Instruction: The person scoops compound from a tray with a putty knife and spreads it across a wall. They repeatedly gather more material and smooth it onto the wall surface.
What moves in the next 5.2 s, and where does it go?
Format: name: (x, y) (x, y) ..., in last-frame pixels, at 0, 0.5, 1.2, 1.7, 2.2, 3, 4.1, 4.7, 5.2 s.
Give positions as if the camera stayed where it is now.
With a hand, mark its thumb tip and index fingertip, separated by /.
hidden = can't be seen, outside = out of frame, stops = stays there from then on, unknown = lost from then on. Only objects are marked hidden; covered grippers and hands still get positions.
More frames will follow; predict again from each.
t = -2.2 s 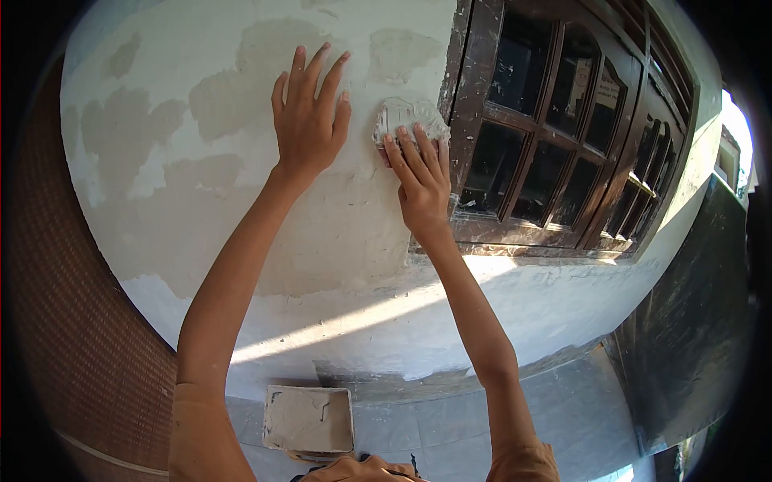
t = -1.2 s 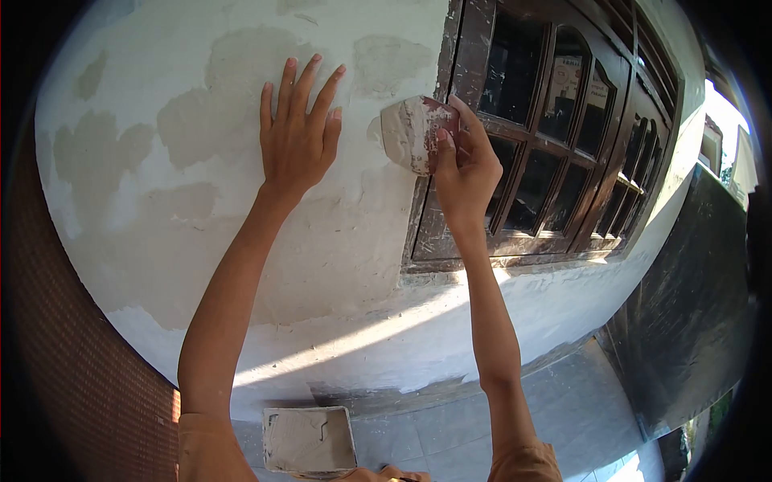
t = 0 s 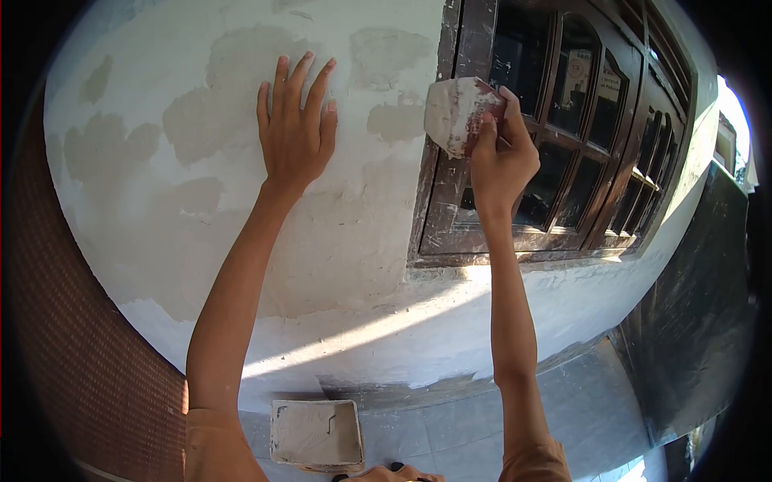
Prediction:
red putty knife: (463, 116) (429, 136) (415, 122) (488, 119) (421, 111) (443, 133) (292, 443) (273, 449) (275, 451)
right hand: (487, 114)/(503, 86) (453, 137)/(466, 105) (454, 123)/(464, 97) (511, 128)/(528, 106) (460, 114)/(471, 90) (469, 138)/(482, 114) (297, 442)/(297, 435) (283, 452)/(272, 445) (279, 449)/(273, 444)

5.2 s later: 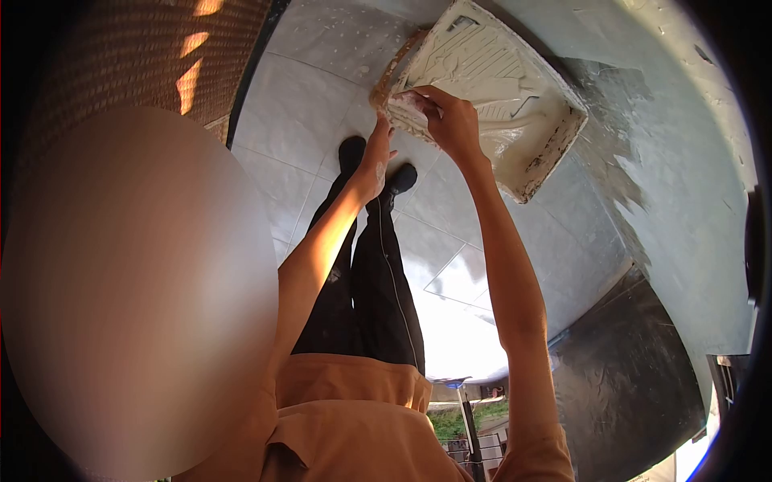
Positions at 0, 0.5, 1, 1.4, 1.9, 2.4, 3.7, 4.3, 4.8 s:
red putty knife: (411, 105) (452, 113) hidden hidden hidden hidden hidden hidden hidden
left hand: (380, 109)/(381, 112) (373, 97)/(368, 90) unknown
right hand: (423, 104)/(414, 89) (472, 104)/(465, 84) unknown

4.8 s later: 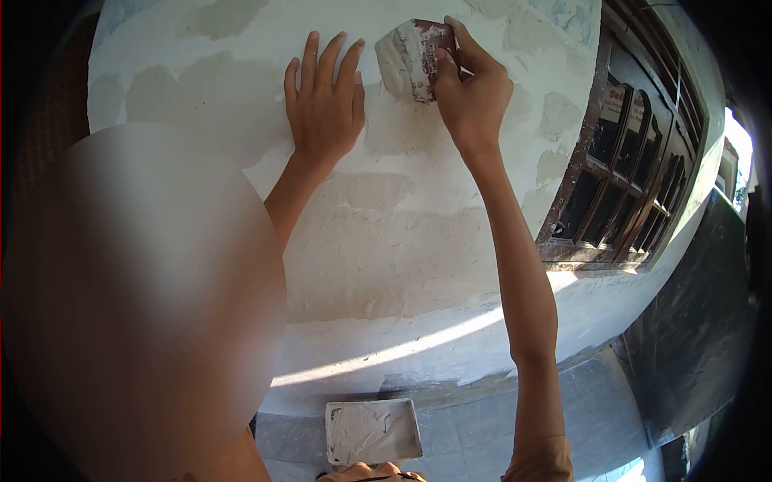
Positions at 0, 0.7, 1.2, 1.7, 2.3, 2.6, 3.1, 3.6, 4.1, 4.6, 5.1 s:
red putty knife: (417, 59) (449, 94) (495, 74) (428, 67) (466, 82) (517, 91) (441, 109) (533, 134) (485, 99) (456, 68) (519, 87)
right hand: (444, 52)/(454, 22) (478, 97)/(486, 66) (516, 80)/(531, 56) (454, 64)/(469, 35) (496, 87)/(510, 59) (541, 100)/(560, 82) (469, 113)/(479, 85) (548, 142)/(567, 127) (508, 110)/(526, 89) (486, 74)/(501, 52) (526, 94)/(547, 77)

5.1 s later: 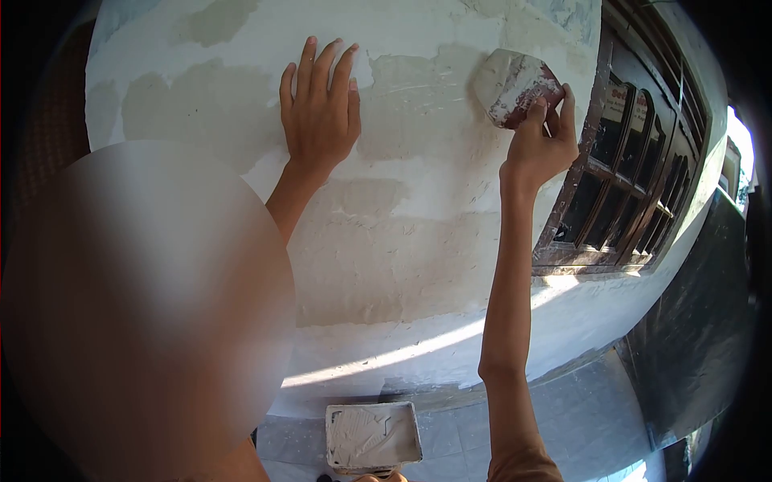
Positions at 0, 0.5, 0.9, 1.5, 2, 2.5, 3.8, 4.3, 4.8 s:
red putty knife: (516, 88) (433, 92) (500, 110) (482, 203) (355, 421) (346, 424) (336, 460) (346, 448) (362, 383)
left hand: (344, 84)/(353, 50) (346, 80)/(352, 48) (352, 85)/(361, 52) (306, 201)/(293, 162) (286, 412)/(281, 398) (320, 460)/(316, 455) (334, 470)/(330, 461) (318, 459)/(309, 449) (279, 395)/(275, 371)
right hand: (523, 95)/(546, 77) (465, 95)/(481, 66) (526, 119)/(539, 98) (505, 211)/(523, 184) (363, 420)/(366, 407) (350, 426)/(344, 419) (344, 457)/(334, 454) (350, 442)/(347, 436) (367, 395)/(374, 373)

